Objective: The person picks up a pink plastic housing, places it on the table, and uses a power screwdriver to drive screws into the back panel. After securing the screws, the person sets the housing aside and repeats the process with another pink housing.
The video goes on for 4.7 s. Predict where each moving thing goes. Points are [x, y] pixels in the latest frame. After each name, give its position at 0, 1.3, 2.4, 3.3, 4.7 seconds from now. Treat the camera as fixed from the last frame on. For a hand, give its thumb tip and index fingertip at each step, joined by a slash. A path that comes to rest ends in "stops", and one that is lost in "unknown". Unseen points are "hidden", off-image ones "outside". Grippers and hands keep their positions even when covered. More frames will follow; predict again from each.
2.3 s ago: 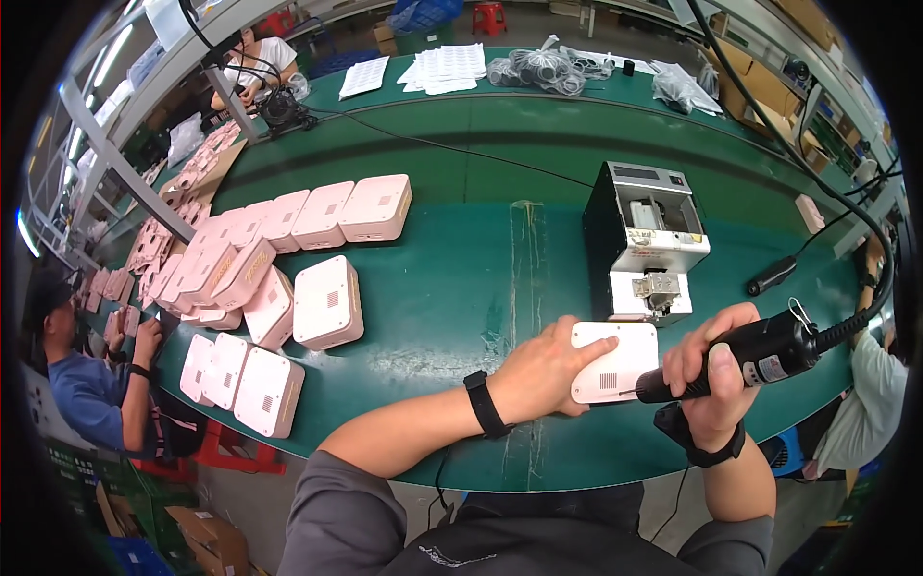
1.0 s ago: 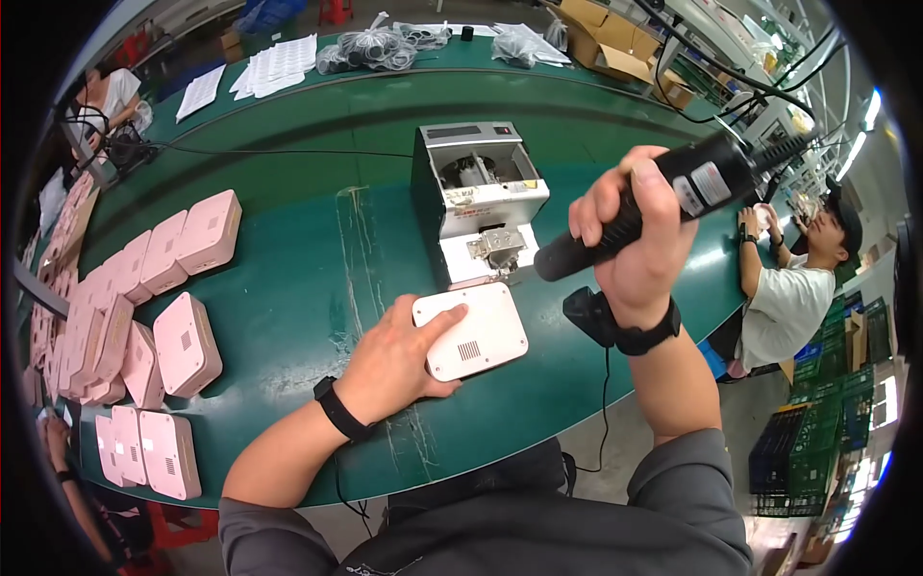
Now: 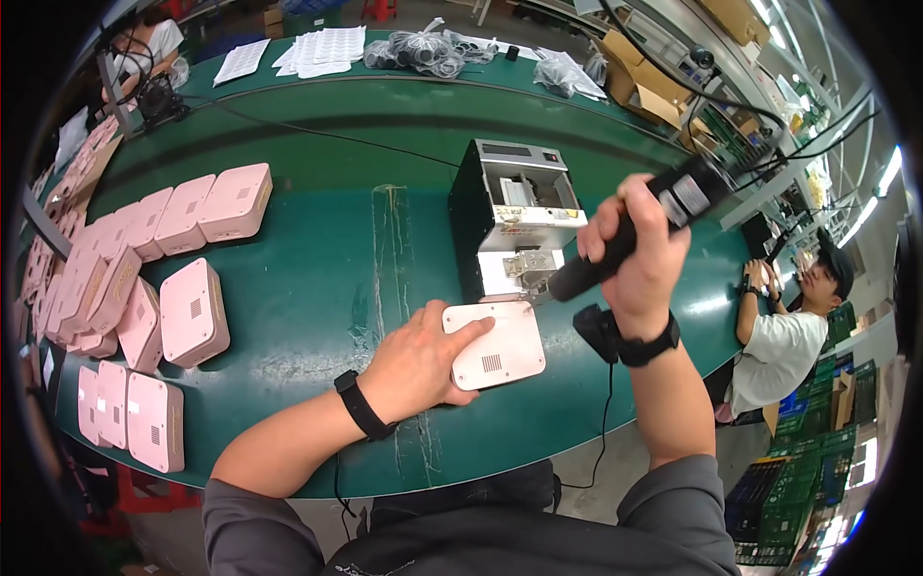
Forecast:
black power screwdriver: [642, 228] [572, 355] [633, 299] [653, 332] [646, 264]
pink plastic housing: [493, 344] [520, 328] [336, 202] [514, 133] [514, 133]
pink plastic housing: [193, 311] [193, 311] [193, 311] [332, 349] hidden
left hand: [468, 391]/[489, 322] [471, 382]/[502, 311] [295, 207]/[331, 221] [338, 395]/[330, 333] unknown
right hand: [640, 187]/[627, 185] [553, 359]/[559, 314] [638, 276]/[623, 279] [675, 316]/[663, 295] [634, 235]/[630, 233]

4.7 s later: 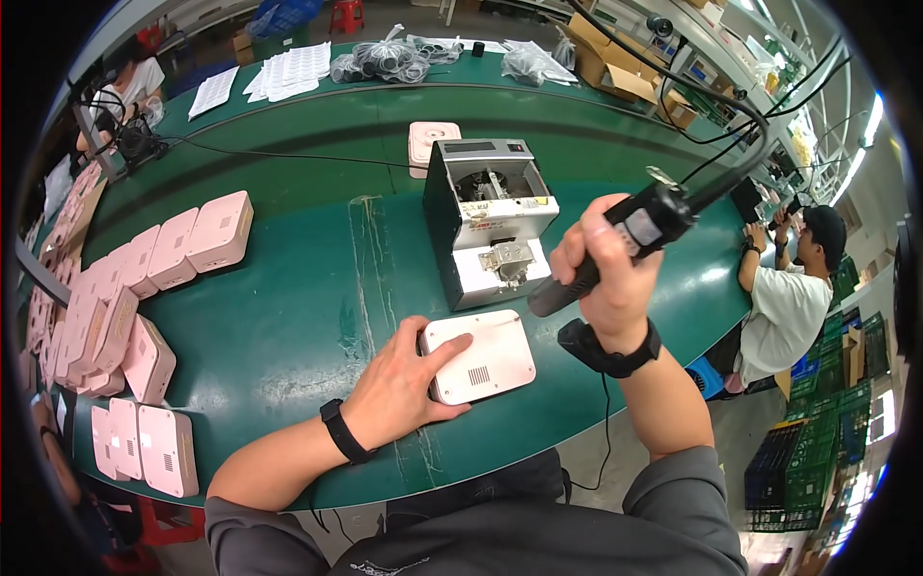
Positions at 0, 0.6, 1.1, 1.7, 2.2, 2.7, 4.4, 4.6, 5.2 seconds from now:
black power screwdriver: [613, 248] [625, 223] [614, 219] [540, 214] [537, 210] [644, 195] [621, 216] [616, 198] [646, 302]
pink plastic housing: hidden [479, 356] [478, 353] [461, 361] [480, 365] [475, 352] [471, 347] stops
right hand: [596, 219]/[594, 218] [597, 196]/[593, 197] [587, 189]/[577, 194] [505, 218]/[512, 223] [500, 217]/[508, 212] [662, 147]/[635, 152] [615, 182]/[598, 175] [610, 156]/[596, 161] [652, 281]/[631, 271]

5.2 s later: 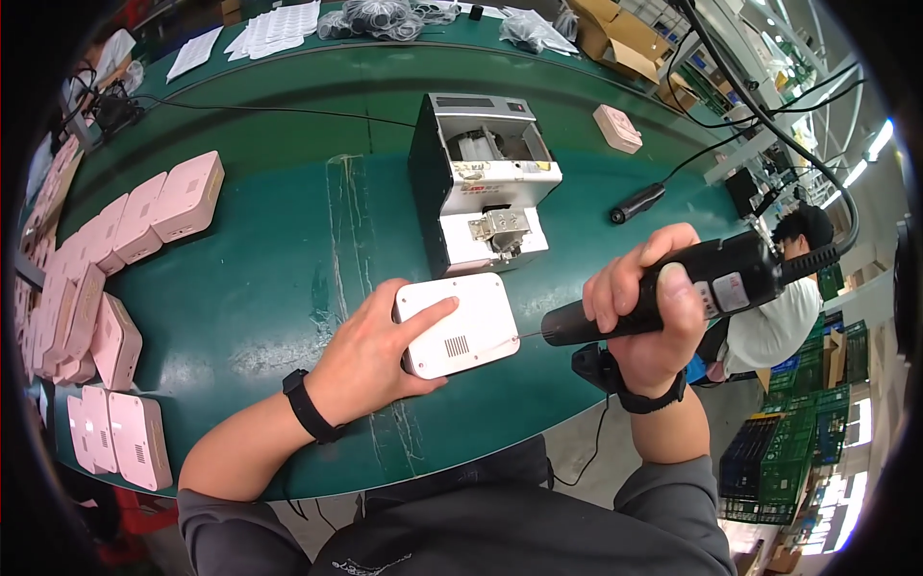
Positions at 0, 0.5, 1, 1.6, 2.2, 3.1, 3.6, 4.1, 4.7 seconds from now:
black power screwdriver: [666, 292] [645, 291] [645, 194] [614, 336] [662, 194] [483, 393] [668, 289] [637, 272] [599, 259]
pink plastic housing: [457, 324] [456, 325] [453, 325] [445, 326] [451, 328] [441, 328] [434, 355] [335, 250] [350, 81]
left hand: [433, 379]/[455, 303] [433, 379]/[453, 302] [436, 383]/[455, 306] [434, 382]/[456, 303] [439, 380]/[458, 305] [441, 380]/[454, 304] [430, 384]/[428, 318] [289, 271]/[325, 280] [322, 248]/[326, 239]
right hand: [676, 269]/[650, 255] [633, 266]/[617, 254] [645, 153]/[621, 153] [619, 339]/[598, 299] [682, 143]/[652, 135] [479, 447]/[504, 336] [732, 260]/[674, 235] [669, 243]/[650, 240] [632, 227]/[613, 225]

